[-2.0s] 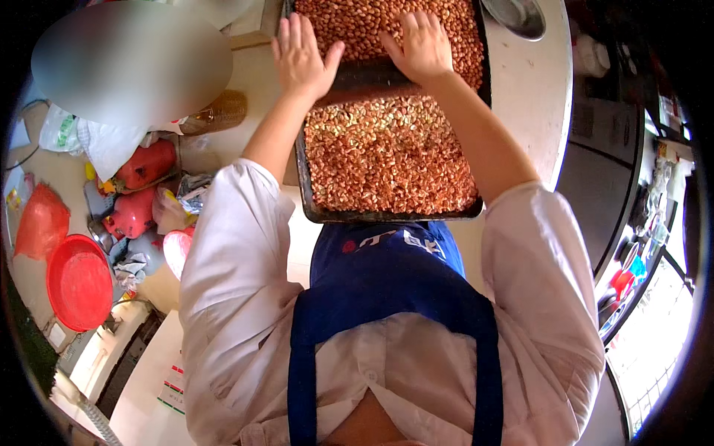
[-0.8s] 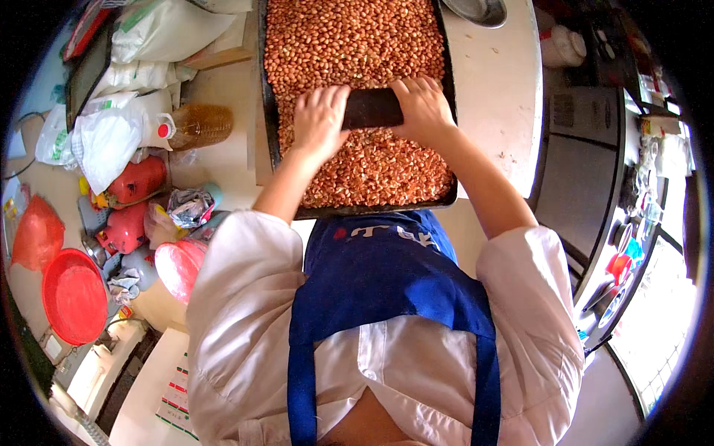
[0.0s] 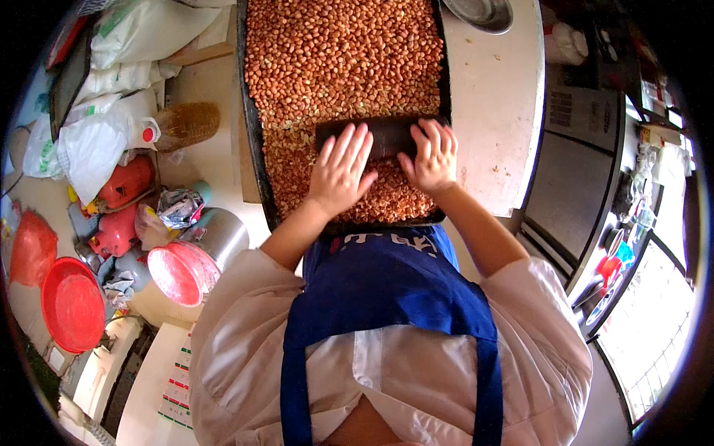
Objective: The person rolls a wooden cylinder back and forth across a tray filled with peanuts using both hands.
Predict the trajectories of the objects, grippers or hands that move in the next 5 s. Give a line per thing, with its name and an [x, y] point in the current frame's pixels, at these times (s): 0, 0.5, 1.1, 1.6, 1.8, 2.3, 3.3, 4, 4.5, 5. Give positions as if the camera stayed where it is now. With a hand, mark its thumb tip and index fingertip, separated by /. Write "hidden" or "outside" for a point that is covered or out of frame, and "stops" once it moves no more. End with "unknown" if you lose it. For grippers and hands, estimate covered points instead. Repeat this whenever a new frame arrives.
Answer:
dark wooden rolling pin: [382, 137] [387, 122] [384, 110] [379, 126] [375, 137] [370, 87] [383, 130] [384, 109] [309, 102] [333, 129]
left hand: [377, 172]/[367, 131] [394, 154]/[373, 106] [387, 123]/[361, 77] [358, 146]/[360, 106] [358, 160]/[360, 128] [355, 53]/[313, 16] [381, 163]/[364, 117] [361, 133]/[361, 88] [294, 90]/[264, 59] [332, 152]/[304, 107]
right hand: [399, 152]/[413, 125] [402, 121]/[418, 96] [394, 109]/[413, 85] [372, 47]/[394, 17] [386, 82]/[397, 53] [380, 30]/[400, 5] [399, 141]/[415, 110] [405, 126]/[407, 83] [314, 83]/[322, 44] [354, 140]/[366, 107]

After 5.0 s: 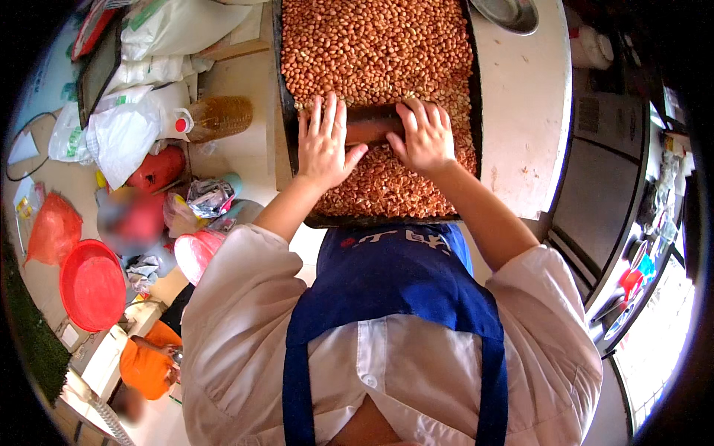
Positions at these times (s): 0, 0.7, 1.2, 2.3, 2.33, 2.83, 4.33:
dark wooden rolling pin: [368, 124] [394, 100] [399, 108] [416, 101] [414, 91] [413, 112] [415, 83]
left hand: [366, 146]/[339, 101] [387, 90]/[358, 53] [380, 129]/[377, 86] [410, 115]/[392, 76] [409, 98]/[387, 59] [399, 133]/[395, 90] [404, 62]/[368, 27]
right hand: [388, 135]/[400, 103] [403, 79]/[426, 60] [410, 124]/[418, 79] [425, 91]/[447, 78] [422, 77]/[445, 64] [428, 103]/[437, 82] [420, 50]/[443, 42]

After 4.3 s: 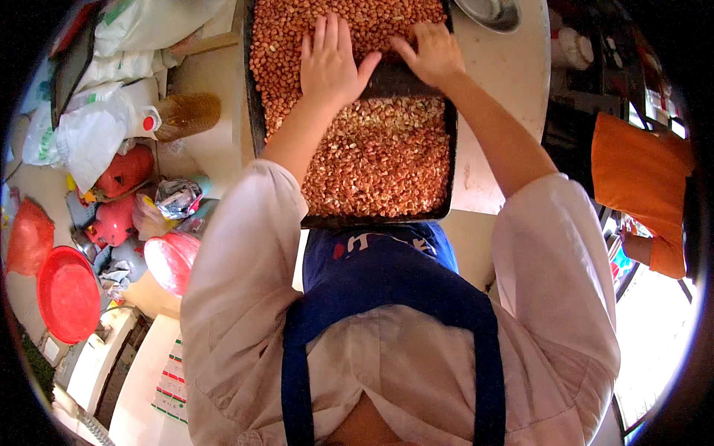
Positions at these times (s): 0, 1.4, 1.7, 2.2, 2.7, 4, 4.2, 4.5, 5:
dark wooden rolling pin: [385, 78] [329, 119] [321, 125] [329, 123] [319, 82] [316, 117] [315, 86] [331, 111] [320, 97]
left hand: [374, 57]/[338, 21] [318, 132]/[302, 94] [293, 49]/[267, 30] [332, 70]/[303, 39] [293, 53]/[264, 23] [305, 124]/[281, 91] [297, 68]/[260, 38] [319, 133]/[300, 92] [310, 100]/[277, 62]
right hand: [391, 44]/[416, 36] [362, 132]/[357, 89] [353, 138]/[347, 94] [352, 140]/[344, 96] [333, 46]/[352, 10] [333, 110]/[349, 81] [321, 51]/[351, 29] [351, 127]/[358, 82] [334, 89]/[342, 48]

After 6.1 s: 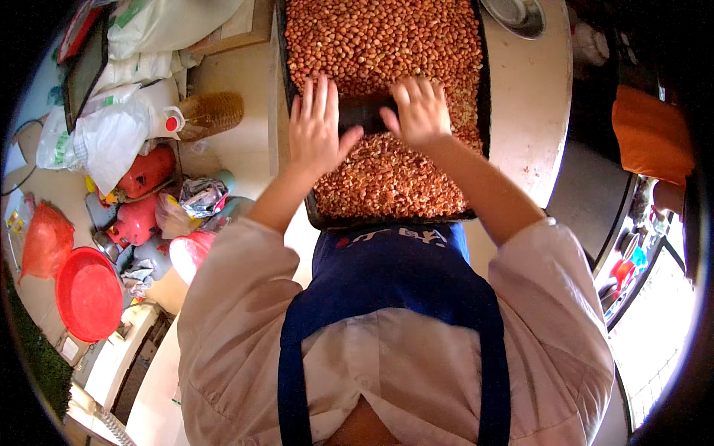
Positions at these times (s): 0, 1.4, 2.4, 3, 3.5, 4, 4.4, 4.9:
dark wooden rolling pin: [364, 115] [422, 114] [424, 76] [421, 83] [379, 109] [355, 88] [358, 85] [371, 87]
left hand: [363, 120]/[326, 75] [417, 131]/[398, 90] [421, 63]/[387, 19] [420, 79]/[383, 32] [364, 131]/[359, 89] [340, 65]/[296, 35] [340, 66]/[301, 34] [365, 69]/[321, 30]
right hand: [382, 104]/[398, 80] [436, 114]/[450, 87] [431, 49]/[452, 23] [420, 64]/[441, 37] [397, 125]/[399, 84] [364, 51]/[385, 12] [369, 56]/[390, 25] [388, 54]/[414, 39]

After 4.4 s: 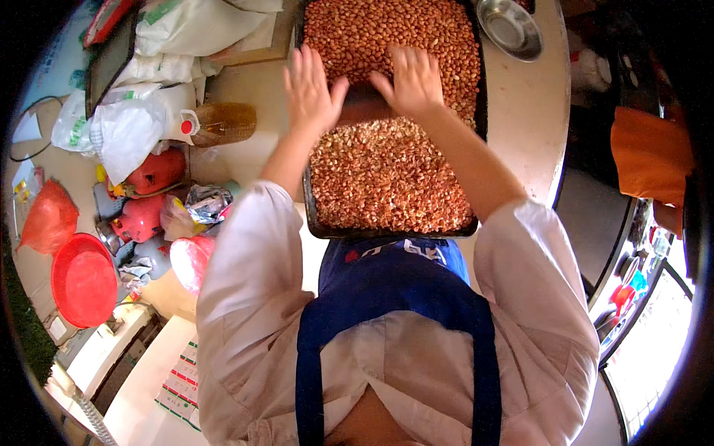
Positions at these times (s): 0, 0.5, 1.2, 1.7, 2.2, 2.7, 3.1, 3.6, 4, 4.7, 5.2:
dark wooden rolling pin: [361, 104] [374, 107] [360, 133] [301, 210] [303, 207] [301, 209] [301, 209] [300, 209] [302, 207] [305, 204] [310, 206]
left hand: [346, 86]/[313, 54] [368, 88]/[331, 51] [365, 163]/[350, 135] [308, 229]/[314, 209] [305, 228]/[313, 208] [302, 230]/[313, 212] [301, 230]/[312, 209] [297, 230]/[309, 212] [298, 227]/[312, 209] [303, 223]/[318, 209] [308, 226]/[322, 210]
right hand: [373, 77]/[393, 49] [390, 76]/[415, 63] [449, 104]/[442, 96] [323, 146]/[312, 125] [340, 198]/[322, 184] [380, 153]/[362, 139] [403, 212]/[380, 201] [421, 148]/[409, 136] [412, 189]/[400, 179] [437, 147]/[439, 142] [418, 132]/[414, 116]

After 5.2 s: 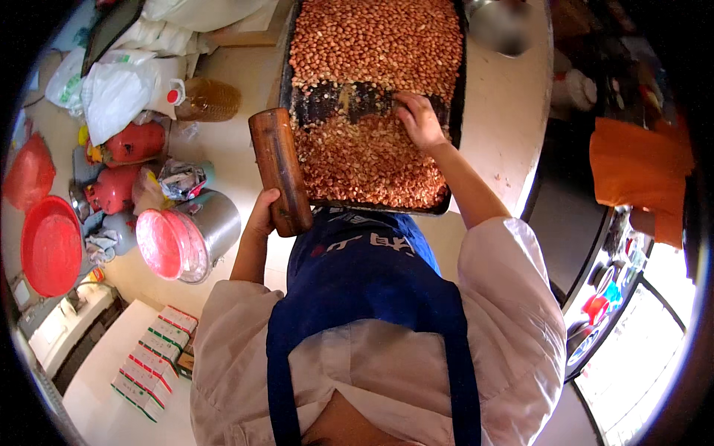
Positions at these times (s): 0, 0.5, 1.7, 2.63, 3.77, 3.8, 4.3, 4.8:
dark wooden rolling pin: [281, 172] [282, 175] [359, 118] [367, 120] [354, 105] [354, 108] [345, 99] [342, 113]
left hand: [277, 190]/[293, 179] [279, 195]/[293, 179] [348, 116]/[349, 81] [356, 137]/[345, 96] [349, 119]/[332, 77] [348, 121]/[334, 80] [333, 106]/[316, 70] [328, 132]/[310, 93]
right hand: [398, 110]/[395, 95] [309, 129]/[298, 107] [432, 69]/[440, 50] [389, 129]/[399, 101] [366, 115]/[383, 87] [369, 118]/[383, 87] [358, 102]/[365, 69] [358, 130]/[369, 97]

